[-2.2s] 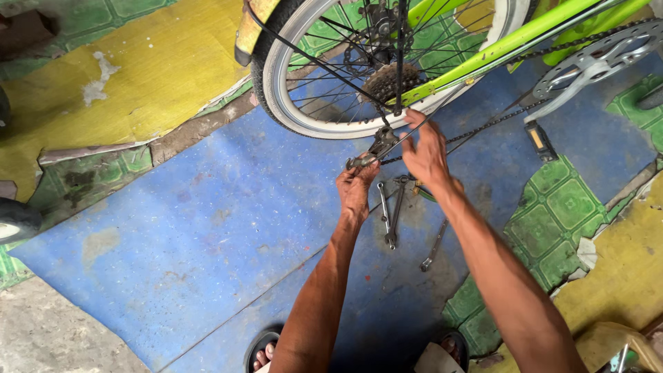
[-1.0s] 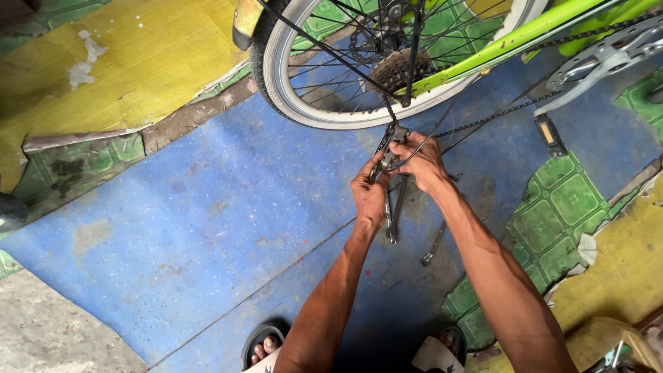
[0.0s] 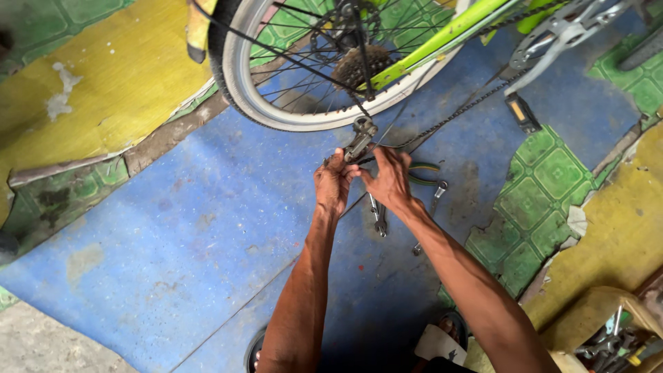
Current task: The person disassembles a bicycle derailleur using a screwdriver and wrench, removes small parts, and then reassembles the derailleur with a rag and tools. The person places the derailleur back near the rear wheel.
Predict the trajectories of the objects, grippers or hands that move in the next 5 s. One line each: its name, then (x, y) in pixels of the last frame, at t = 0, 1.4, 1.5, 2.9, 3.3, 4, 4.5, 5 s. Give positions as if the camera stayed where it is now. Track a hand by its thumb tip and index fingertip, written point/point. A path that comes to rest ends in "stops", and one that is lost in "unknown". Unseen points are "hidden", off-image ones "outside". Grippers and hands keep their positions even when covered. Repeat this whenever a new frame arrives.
dark metal rear derailleur: (358, 141) (352, 144) (353, 142) (356, 140) (357, 145) (347, 151) (342, 154) (340, 154)
thin grey shift cable: (388, 131) (393, 128) (393, 130) (404, 125) (407, 125) (401, 130) (401, 132) (404, 135)
left hand: (338, 146)/(347, 150) (332, 149)/(338, 150) (339, 150)/(347, 146) (352, 131)/(357, 122) (355, 134)/(358, 127) (335, 136)/(348, 132) (350, 142)/(343, 138) (343, 145)/(342, 137)
right hand: (360, 168)/(367, 143) (361, 156)/(368, 139) (368, 158)/(371, 160) (360, 131)/(363, 131) (378, 145)/(378, 138) (370, 170)/(369, 146) (352, 167)/(355, 158) (355, 163)/(354, 161)

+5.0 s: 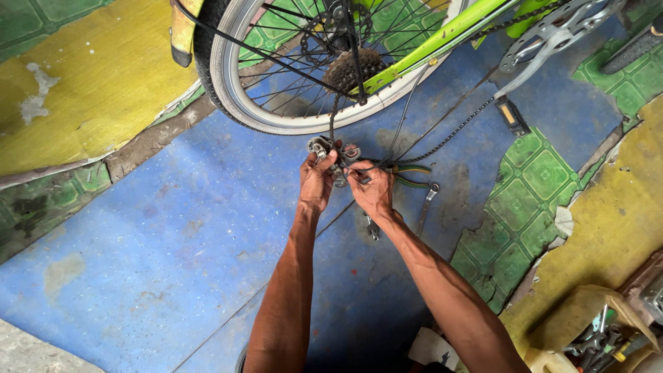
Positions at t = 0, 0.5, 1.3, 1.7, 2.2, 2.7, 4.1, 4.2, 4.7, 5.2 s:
left hand: (335, 148)/(333, 140) (345, 152)/(338, 138) (346, 157)/(337, 144) (343, 157)/(333, 143) (325, 152)/(328, 148) (319, 154)/(330, 143) (313, 157)/(322, 148) (314, 156)/(324, 148) (326, 160)/(331, 150) (339, 165)/(339, 146)
right hand: (347, 167)/(346, 164) (349, 167)/(352, 162) (362, 118)/(354, 124) (388, 127)/(382, 126) (395, 134)/(389, 120) (344, 176)/(350, 164) (356, 176)/(354, 162) (362, 170)/(361, 158) (361, 161)/(356, 144) (364, 162)/(356, 144)

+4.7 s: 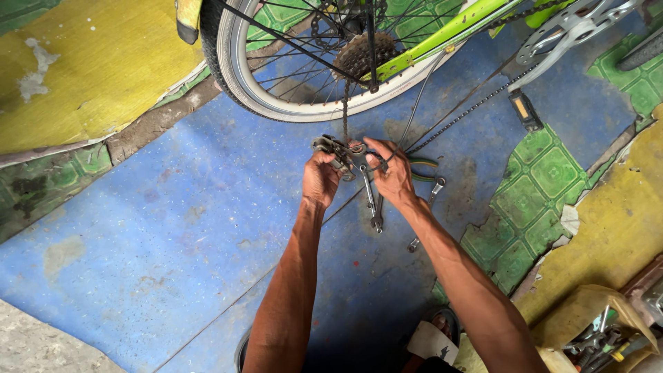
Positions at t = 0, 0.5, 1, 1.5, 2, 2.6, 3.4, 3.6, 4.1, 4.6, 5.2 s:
shiny silver wrench: (370, 194) (370, 194) (370, 194) (370, 194) (373, 195) (382, 196) (360, 181) (375, 171) (421, 156) (382, 173) (358, 178)
left hand: (331, 150)/(337, 140) (344, 155)/(345, 136) (357, 158)/(344, 130) (347, 143)/(339, 131) (336, 143)/(345, 145) (325, 144)/(339, 144) stops
right hand: (367, 152)/(363, 134) (370, 153)/(363, 135) (369, 159)/(368, 138) (384, 187)/(391, 189) (364, 191)/(368, 190) (369, 184)/(371, 183) (357, 178)/(354, 180) (369, 171)/(368, 170) (415, 147)/(411, 147) (383, 177)/(375, 173) (357, 175)/(352, 178)

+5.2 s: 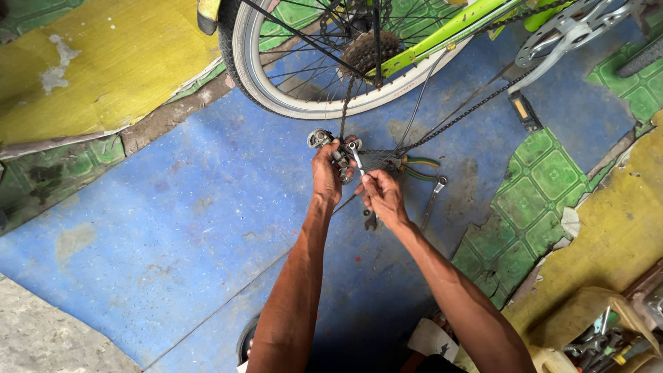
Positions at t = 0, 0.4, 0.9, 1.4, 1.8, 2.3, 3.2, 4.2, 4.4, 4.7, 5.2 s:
dark metal rear derailleur: (335, 152) (334, 151) (334, 152) (335, 150) (335, 149) (325, 148) (315, 144) (324, 146) (326, 142) (323, 135) (335, 126)
shiny silver wrench: (362, 171) (366, 169) (368, 169) (377, 160) (398, 193) (400, 208) stops
black and yellow screwdriver: hidden hidden hidden hidden hidden hidden hidden hidden hidden (448, 225) (436, 218)
left hand: (335, 140)/(351, 138) (334, 139)/(343, 141) (335, 139)/(347, 141) (337, 141)/(343, 144) (335, 138)/(340, 142) (325, 138)/(339, 136) (306, 134)/(319, 131) (317, 138)/(331, 134) (319, 138)/(331, 134) (328, 140)/(330, 137) (332, 152)/(318, 142)
right hand: (361, 171)/(356, 175) (363, 169)/(361, 173) (365, 171)/(361, 169) (387, 167)/(383, 169) (398, 193)/(396, 191) (419, 184)/(427, 184) (615, 330)/(627, 351) (605, 334)/(632, 331) (549, 281)/(538, 266) (431, 212)/(437, 216) (439, 222)/(453, 213)

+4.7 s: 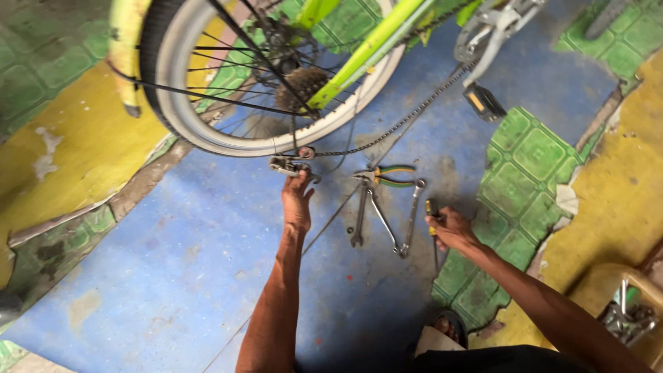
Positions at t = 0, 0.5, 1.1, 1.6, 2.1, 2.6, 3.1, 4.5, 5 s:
dark metal rear derailleur: (293, 165) (303, 154) stops
black and yellow screwdriver: (433, 228) (420, 224) stops
left hand: (300, 167)/(304, 162) (308, 177)/(294, 170) (569, 342)/(602, 334) (565, 226)/(583, 194) (504, 162)/(503, 152) (494, 158)/(488, 151) (505, 177)/(506, 172) (510, 194)/(511, 189) (518, 197)/(517, 193)
right hand: (420, 215)/(428, 217) (430, 223)/(445, 210) (483, 226)/(488, 217) (594, 297)/(601, 292) outside outside outside outside outside

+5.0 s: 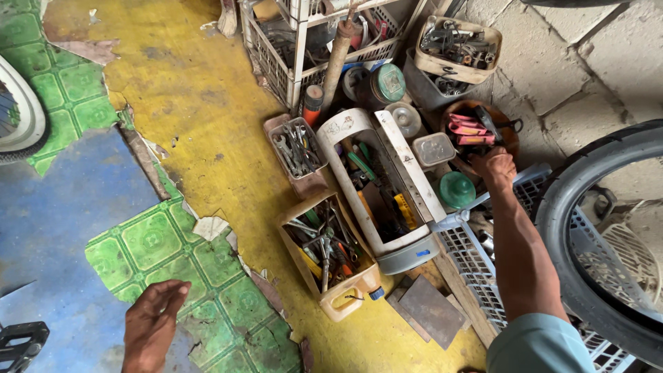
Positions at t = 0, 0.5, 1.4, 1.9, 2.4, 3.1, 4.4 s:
dusty silver derailleur: hidden hidden (502, 129) (447, 103) (313, 132) (105, 344) outside
left hand: (184, 291)/(183, 285) (188, 290)/(186, 284) (181, 292)/(181, 287) (176, 293)/(173, 287) (174, 296)/(169, 294) outside/(127, 344) outside
right hand: (464, 153)/(491, 155) (497, 137)/(506, 142) (524, 108)/(520, 116) (465, 85)/(457, 92) (340, 116)/(333, 117) (144, 319)/(123, 315) outside

